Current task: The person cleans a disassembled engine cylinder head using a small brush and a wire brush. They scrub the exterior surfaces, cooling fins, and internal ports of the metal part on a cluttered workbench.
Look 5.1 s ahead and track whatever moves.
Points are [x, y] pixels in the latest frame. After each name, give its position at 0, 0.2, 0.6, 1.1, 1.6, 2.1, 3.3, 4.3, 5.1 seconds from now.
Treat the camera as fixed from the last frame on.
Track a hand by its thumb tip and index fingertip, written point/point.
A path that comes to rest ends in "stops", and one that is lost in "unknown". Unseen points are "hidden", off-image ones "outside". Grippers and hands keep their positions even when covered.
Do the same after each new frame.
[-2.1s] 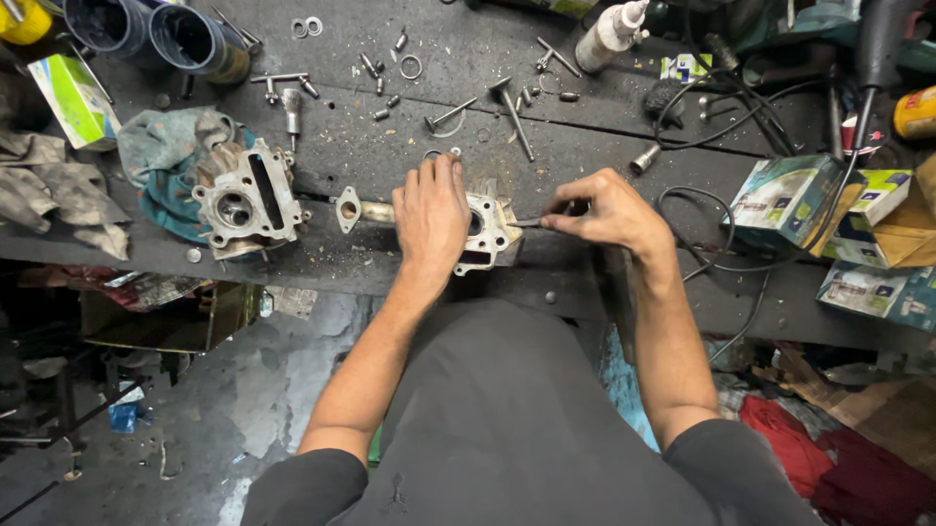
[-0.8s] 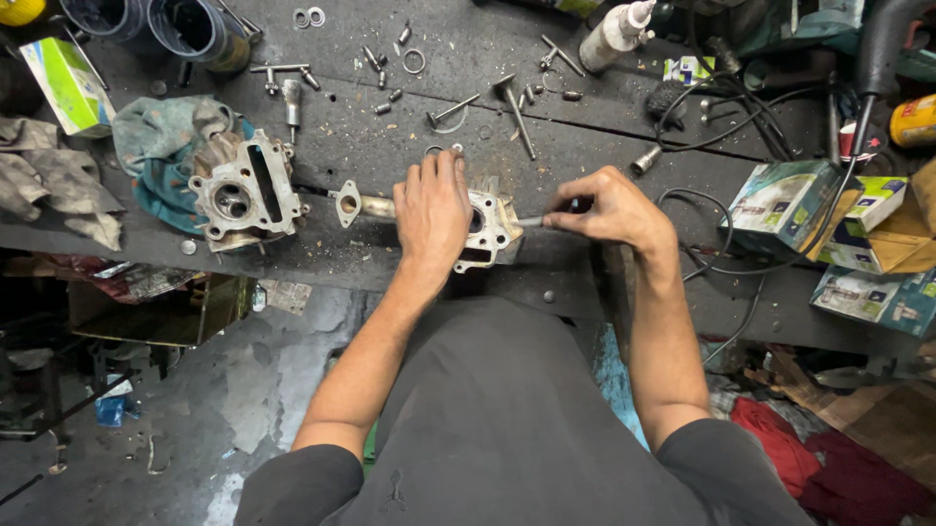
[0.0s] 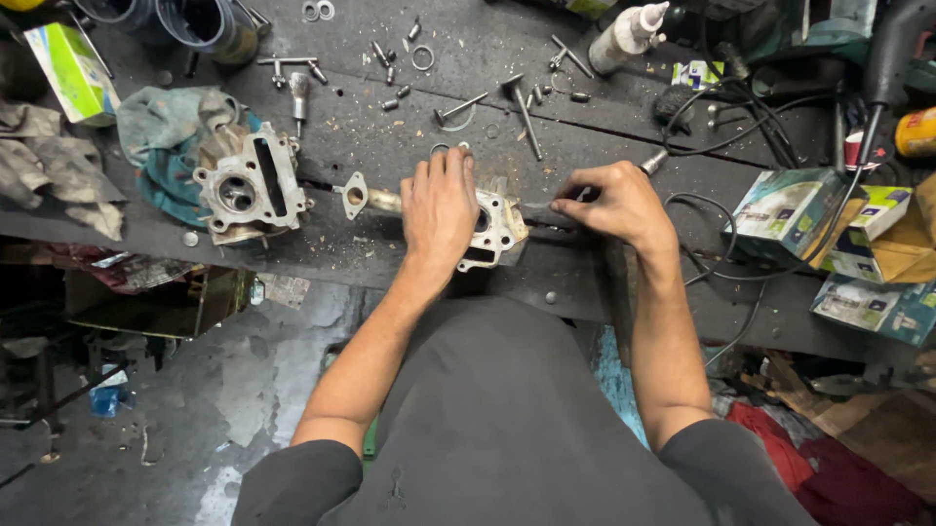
metal cylinder head with curved intake pipe: [487, 226] [485, 227] [486, 226] [472, 224] [470, 223] [474, 223] [473, 224] [478, 226] [443, 184]
tan-handled metal cleaning tool: [566, 205] [559, 221] [560, 216] [535, 211] [533, 217] [542, 232] [516, 213] [557, 206] [638, 203]
left hand: [469, 166]/[459, 158] [469, 167]/[459, 159] [469, 168]/[461, 152] [450, 178]/[468, 162] [448, 181]/[471, 165] [447, 187]/[472, 168] [448, 189]/[471, 169] [458, 249]/[443, 214] [466, 236]/[420, 165]
right hand: [560, 206]/[562, 195] [552, 223]/[554, 212] [553, 214]/[554, 205] [522, 211]/[529, 200] [517, 225]/[521, 215] [520, 249]/[525, 239] [505, 218]/[512, 202] [547, 213]/[556, 188] [636, 191]/[603, 194]

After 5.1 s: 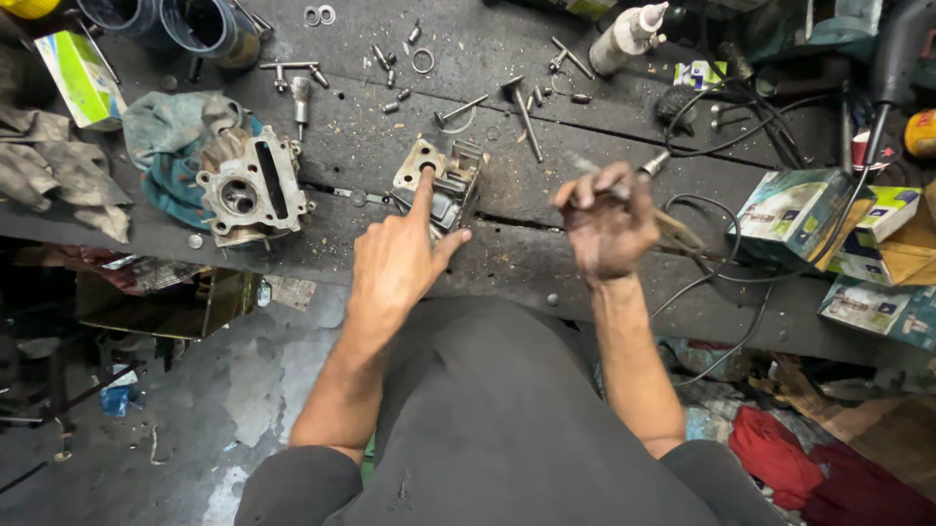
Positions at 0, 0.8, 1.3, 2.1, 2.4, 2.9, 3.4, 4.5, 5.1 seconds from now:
tan-handled metal cleaning tool: [638, 203] [554, 219] [550, 212] [543, 219] stops
right hand: [636, 191]/[603, 195] [506, 204]/[522, 210] [512, 202]/[526, 206] [502, 211]/[520, 218] [510, 204]/[527, 213] [516, 200]/[528, 214] [512, 202]/[524, 212] stops

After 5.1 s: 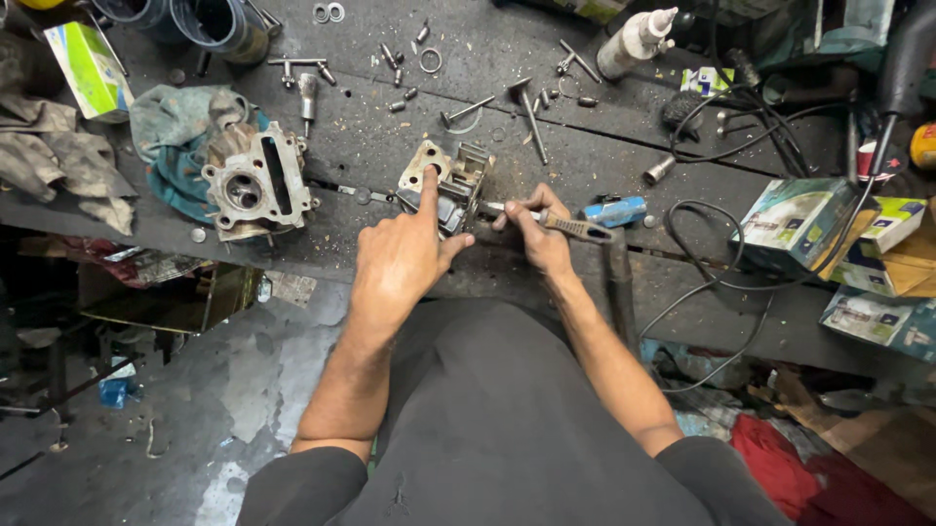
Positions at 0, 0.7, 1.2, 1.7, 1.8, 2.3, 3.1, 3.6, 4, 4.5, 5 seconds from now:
tan-handled metal cleaning tool: [550, 221] [551, 219] [555, 220] [549, 216] [548, 220] [546, 214] [545, 207] [547, 197] [547, 200] [545, 213] [543, 223]
left hand: [469, 241]/[419, 163] [470, 245]/[420, 165] [471, 245]/[419, 165] [469, 247]/[419, 165] [471, 245]/[420, 163] [471, 245]/[422, 163] [465, 215]/[426, 143] stops
right hand: [514, 203]/[529, 211] [511, 206]/[525, 214] [516, 205]/[532, 211] [514, 204]/[529, 210] [505, 217]/[522, 215] [502, 209]/[520, 209] [504, 205]/[510, 202] [506, 195]/[514, 195] [505, 199]/[513, 199] [503, 195]/[509, 202] [495, 196]/[507, 204]

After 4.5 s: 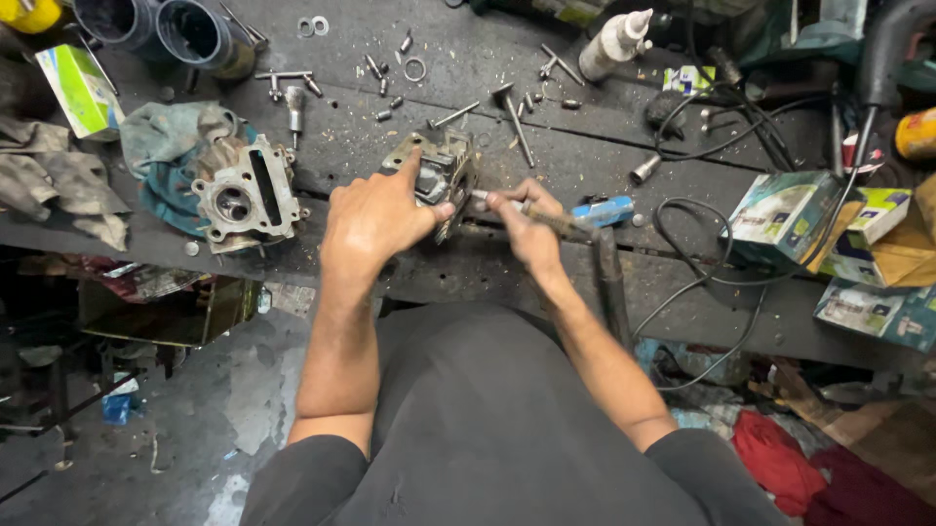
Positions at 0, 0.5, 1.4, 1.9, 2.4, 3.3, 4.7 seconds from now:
tan-handled metal cleaning tool: [535, 213] [533, 224] [521, 226] [519, 214] [535, 208] [534, 216] [539, 188]
left hand: [454, 210]/[415, 148] [452, 212]/[414, 145] [449, 200]/[411, 153] [445, 192]/[415, 153] [450, 200]/[415, 148] stops

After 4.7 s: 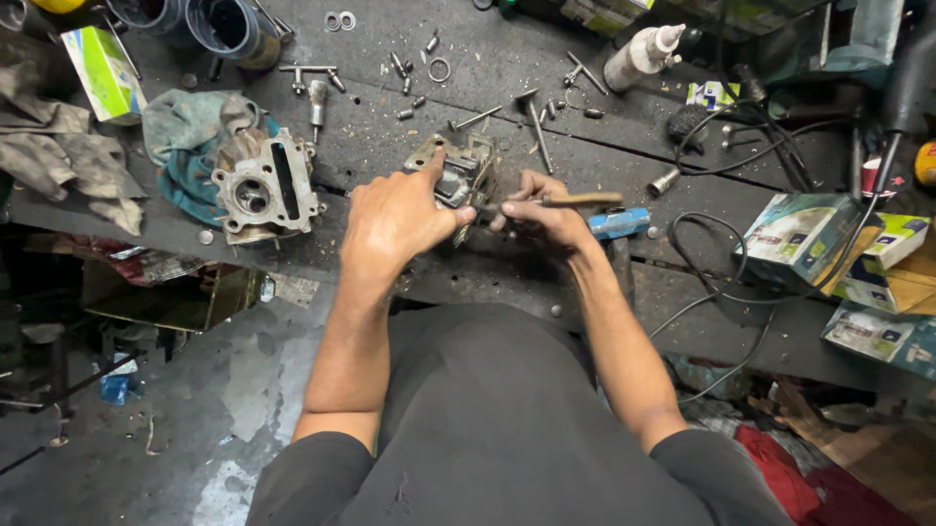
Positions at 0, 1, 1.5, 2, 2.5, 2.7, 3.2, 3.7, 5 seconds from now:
metal cylinder head with curved intake pipe: [458, 178] [456, 185] [454, 187] [452, 186] [450, 191] [455, 188] [454, 185] [454, 187] [480, 235]
tan-handled metal cleaning tool: [556, 202] [539, 235] [551, 229] [544, 229] [547, 218] [546, 219] [557, 230] [539, 252] [633, 248]
left hand: [471, 215]/[435, 155] [465, 226]/[429, 154] [462, 226]/[427, 157] [466, 224]/[429, 157] [465, 225]/[428, 160] [466, 227]/[431, 158] [465, 228]/[429, 153] [465, 227]/[431, 154] [457, 235]/[472, 191]
right hand: [505, 209]/[523, 202] [504, 221]/[509, 217] [523, 216]/[528, 217] [507, 222]/[516, 218] [508, 208]/[516, 213] [504, 209]/[514, 215] [512, 211]/[520, 212] [524, 202]/[523, 203] [602, 214]/[605, 216]

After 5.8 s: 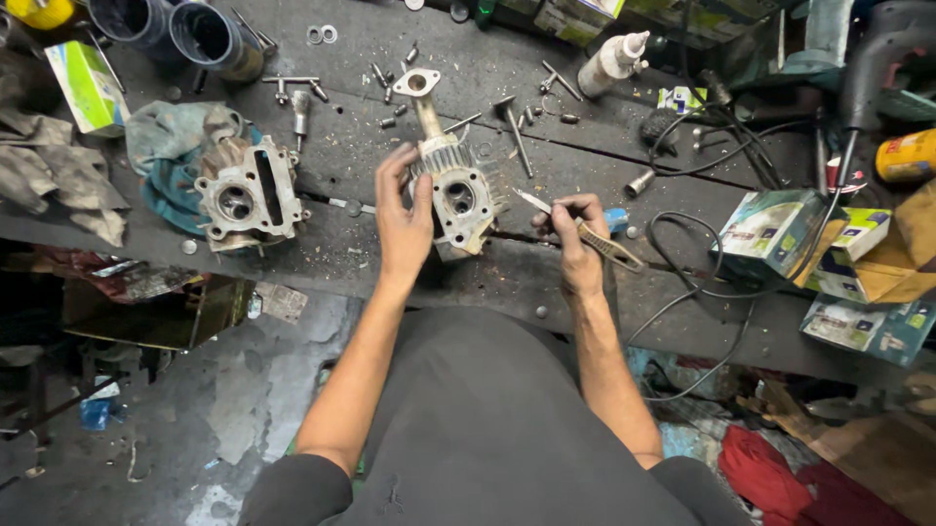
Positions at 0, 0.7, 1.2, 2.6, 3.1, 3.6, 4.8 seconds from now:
metal cylinder head with curved intake pipe: [458, 200] [464, 185] [476, 187] stops
tan-handled metal cleaning tool: [582, 231] [558, 233] [547, 243] [561, 235] [528, 240] [525, 227] [515, 232]
left hand: [427, 177]/[413, 154] [474, 197]/[461, 173] [500, 190]/[497, 155] stops
right hand: [559, 212]/[560, 207] [526, 221]/[537, 225] [523, 232]/[531, 237] [550, 227]/[560, 208] [509, 238]/[514, 229] [516, 224]/[525, 219] [503, 231]/[518, 218]

